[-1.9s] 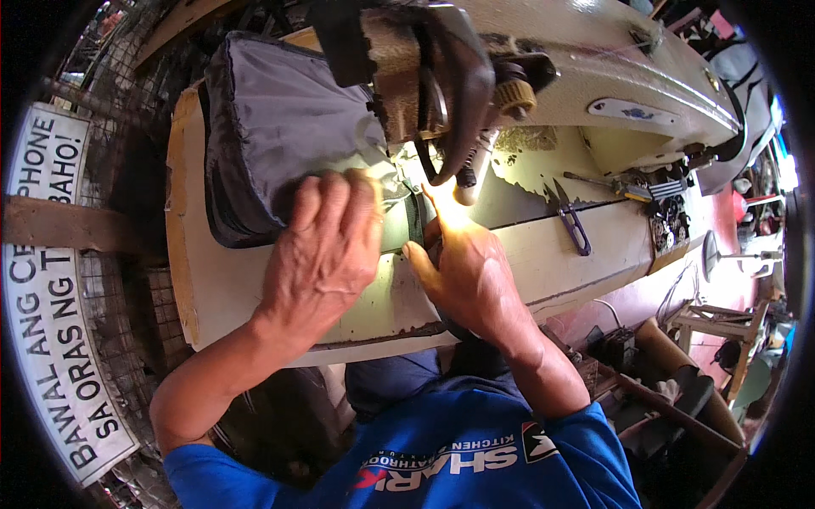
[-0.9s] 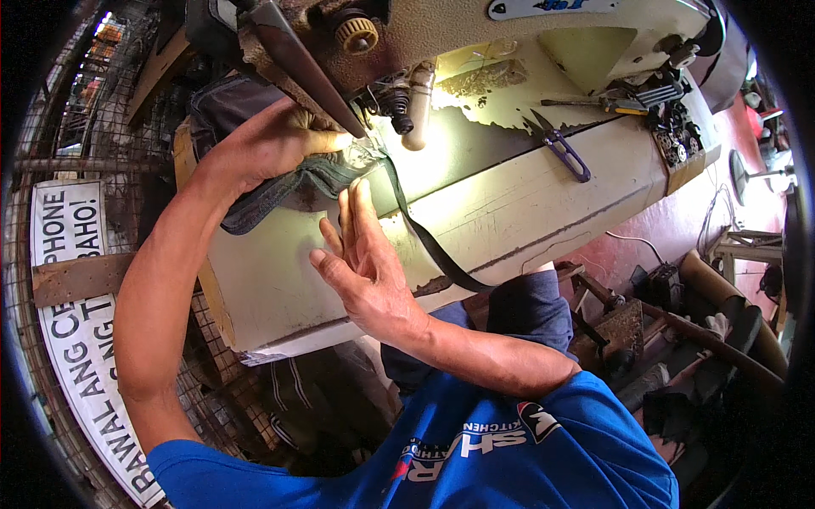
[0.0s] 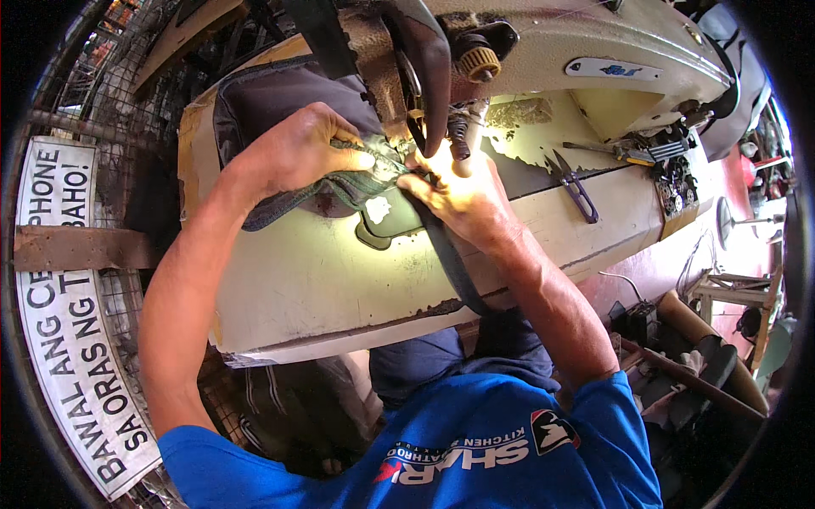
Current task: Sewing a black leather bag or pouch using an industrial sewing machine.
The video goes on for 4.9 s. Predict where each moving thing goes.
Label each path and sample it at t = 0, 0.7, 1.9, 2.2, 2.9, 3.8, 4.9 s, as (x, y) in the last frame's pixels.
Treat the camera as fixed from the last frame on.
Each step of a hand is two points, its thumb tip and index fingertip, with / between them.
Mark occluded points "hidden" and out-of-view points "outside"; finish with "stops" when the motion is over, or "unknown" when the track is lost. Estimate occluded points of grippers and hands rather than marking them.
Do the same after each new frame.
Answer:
dark gray fabric pouch: (287, 108) (284, 106) (287, 105) (283, 104) (284, 122) (286, 145) (290, 162)
black binding tape strip: (446, 255) (448, 248) (452, 253) (444, 246) (418, 213) stops
left hand: (368, 162)/(367, 155) (364, 161)/(361, 156) (365, 161)/(360, 157) (361, 166)/(359, 157) (350, 211)/(345, 214) (366, 221)/(383, 203) (379, 217)/(393, 185)
right hand: (407, 187)/(416, 160) (406, 171)/(420, 154) (410, 170)/(420, 158) (417, 173)/(431, 162) (417, 231)/(427, 212) (412, 237)/(414, 190) (422, 217)/(419, 203)

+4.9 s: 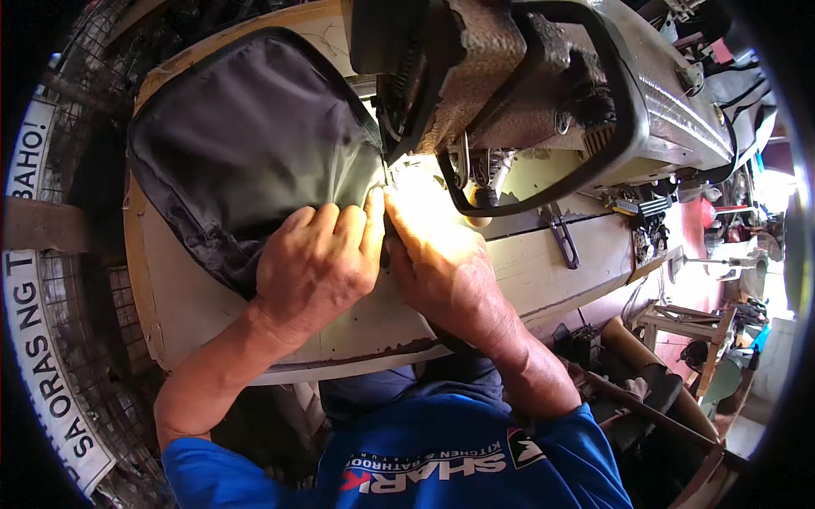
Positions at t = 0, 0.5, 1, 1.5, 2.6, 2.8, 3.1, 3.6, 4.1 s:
dark gray fabric pouch: (255, 155) (255, 153) (253, 162) (251, 170) (251, 195) (245, 189) (253, 202) stops
black binding tape strip: (390, 235) (390, 229) (393, 260) (391, 230) (404, 239) (391, 232) (435, 337) (453, 327) (447, 323)
left hand: (350, 234)/(371, 200) (357, 234)/(347, 245) (368, 240)/(368, 222) (363, 247)/(366, 232) (371, 253)/(368, 247) (366, 247)/(368, 233) (386, 258)/(387, 242) (390, 262)/(391, 247) (391, 256)/(390, 233)
right hand: (399, 241)/(398, 224) (387, 254)/(399, 223) (387, 258)/(390, 222) (392, 260)/(401, 237) (397, 250)/(405, 211) (388, 250)/(400, 218) (392, 256)/(392, 201) (403, 253)/(395, 221) (398, 241)/(393, 205)

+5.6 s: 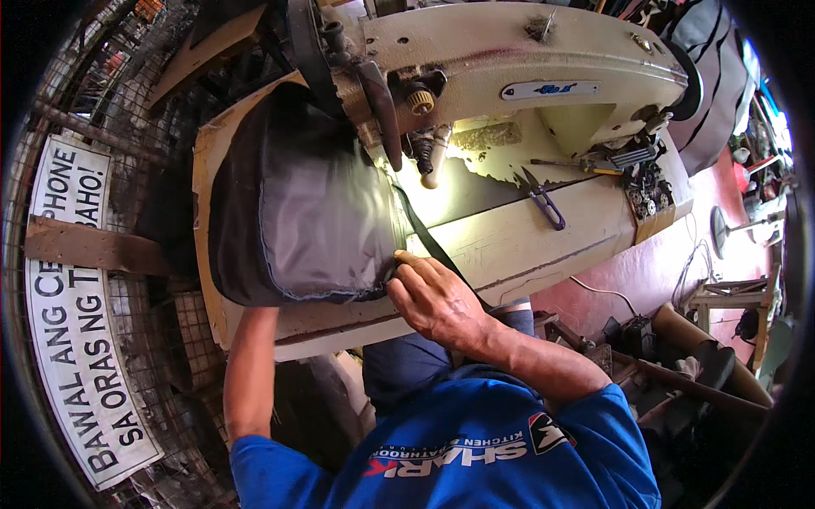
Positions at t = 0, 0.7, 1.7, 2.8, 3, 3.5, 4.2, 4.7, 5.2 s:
dark gray fabric pouch: (306, 204) (307, 200) (308, 210) (301, 218) (299, 221) (299, 216) (299, 210) stops
black binding tape strip: (427, 239) (422, 229) (431, 284) (433, 296) (445, 301) (453, 291) (427, 263) (432, 293) (441, 296)
left hand: (299, 257)/(292, 238) (385, 290)/(379, 273) (402, 261)/(395, 250) (401, 267)/(400, 261) (403, 272)/(402, 267) (408, 260)/(408, 256) (408, 272)/(406, 256) stops
right hand: (402, 299)/(399, 282) (434, 293)/(424, 267) (418, 245)/(414, 226) (416, 249)/(413, 244) (422, 256)/(417, 247) (422, 238)/(410, 218) (428, 259)/(429, 238) (419, 264)/(419, 245) (425, 265)/(409, 229)

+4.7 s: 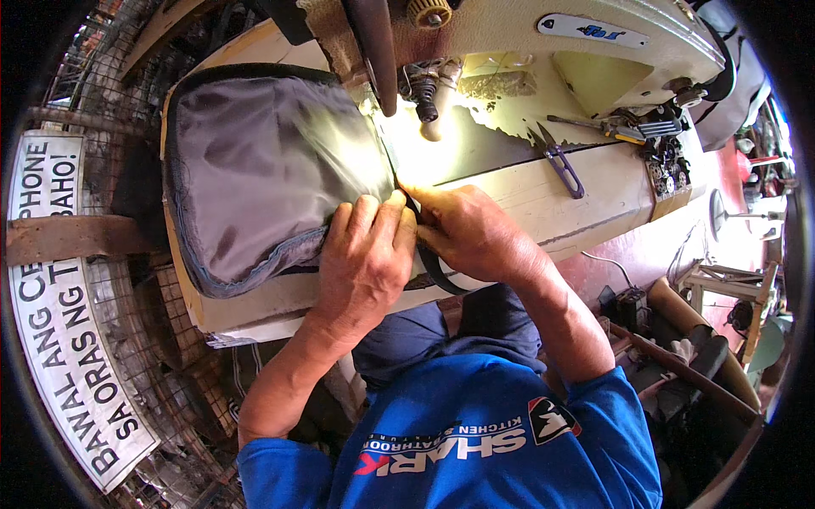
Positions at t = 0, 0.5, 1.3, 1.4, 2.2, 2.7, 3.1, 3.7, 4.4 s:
dark gray fabric pouch: (274, 172) (275, 168) (272, 144) (272, 140) (271, 124) (260, 140) (261, 136) (269, 153) (272, 151)
black binding tape strip: (430, 263) (440, 266) (445, 266) (442, 265) (416, 203) (408, 209) (406, 208) (406, 218) (432, 273)
left hand: (400, 238)/(404, 211) (404, 234)/(404, 218) (395, 203)/(399, 181) (392, 198)/(398, 172) (364, 211)/(356, 171) (377, 205)/(385, 191) (371, 202)/(386, 177) (378, 203)/(383, 184) (383, 199)/(390, 173)
right hand: (416, 230)/(415, 208) (423, 231)/(404, 188) (420, 212)/(422, 203) (413, 206)/(417, 196) (415, 211)/(429, 200) (407, 218)/(415, 202) (408, 219)/(412, 202) (409, 228)/(406, 195) (416, 221)/(407, 197)

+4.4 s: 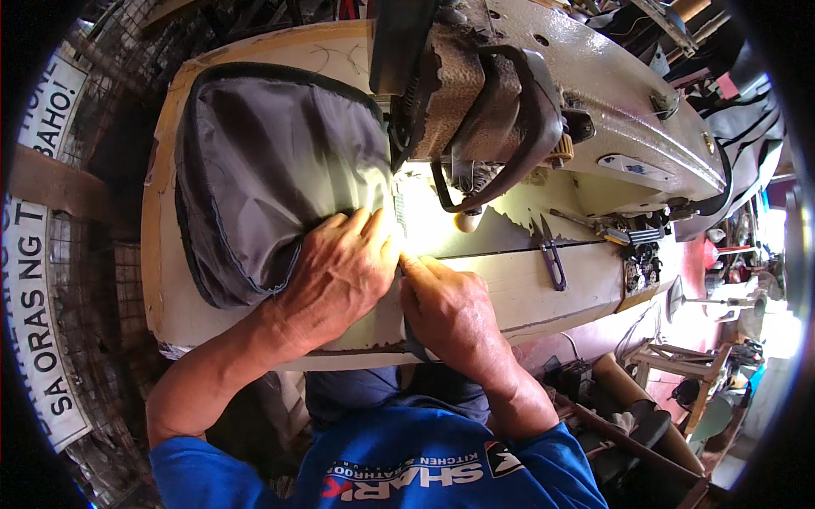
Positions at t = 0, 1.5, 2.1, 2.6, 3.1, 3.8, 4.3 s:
dark gray fabric pouch: (278, 176) (274, 138) (265, 145) (272, 160) (273, 183) (272, 200) (274, 188)
black binding tape strip: (413, 337) (395, 246) (392, 247) (389, 248) (387, 295) (418, 331) (389, 244)
left hand: (380, 256)/(392, 232) (324, 219)/(331, 188) (333, 229)/(346, 218) (349, 246)/(373, 218) (363, 249)/(379, 210) (373, 244)/(377, 205) (339, 264)/(366, 233)
right hand: (406, 285)/(402, 259) (390, 256)/(410, 263) (383, 268)/(399, 262) (382, 270)/(397, 208) (391, 275)/(391, 245) (393, 249)/(391, 208) (381, 257)/(401, 262)

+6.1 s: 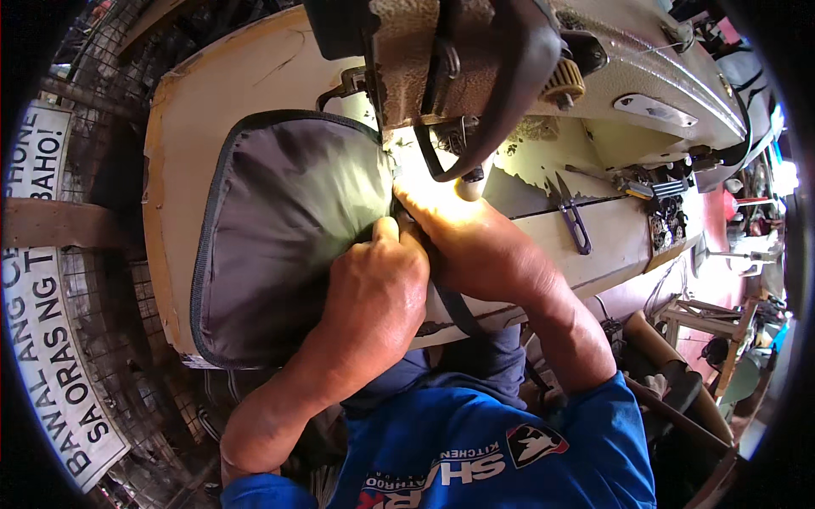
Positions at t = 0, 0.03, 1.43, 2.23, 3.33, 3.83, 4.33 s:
dark gray fabric pouch: (293, 227) (294, 227) (298, 221) (290, 204) (292, 208) (294, 191) (298, 175)
black binding tape strip: (455, 308) (455, 307) (442, 315) (421, 261) (447, 308) (459, 313) (428, 280)
left hand: (402, 275)/(404, 254) (404, 273)/(405, 253) (409, 278)/(409, 269) (396, 273)/(391, 260) (410, 266)/(401, 232) (407, 249)/(402, 228) (398, 267)/(392, 245)
right hand: (416, 237)/(402, 203) (417, 235)/(403, 201) (419, 242)/(411, 213) (416, 250)/(430, 236) (431, 254)/(416, 231) (422, 233)/(414, 205) (420, 256)/(435, 245)

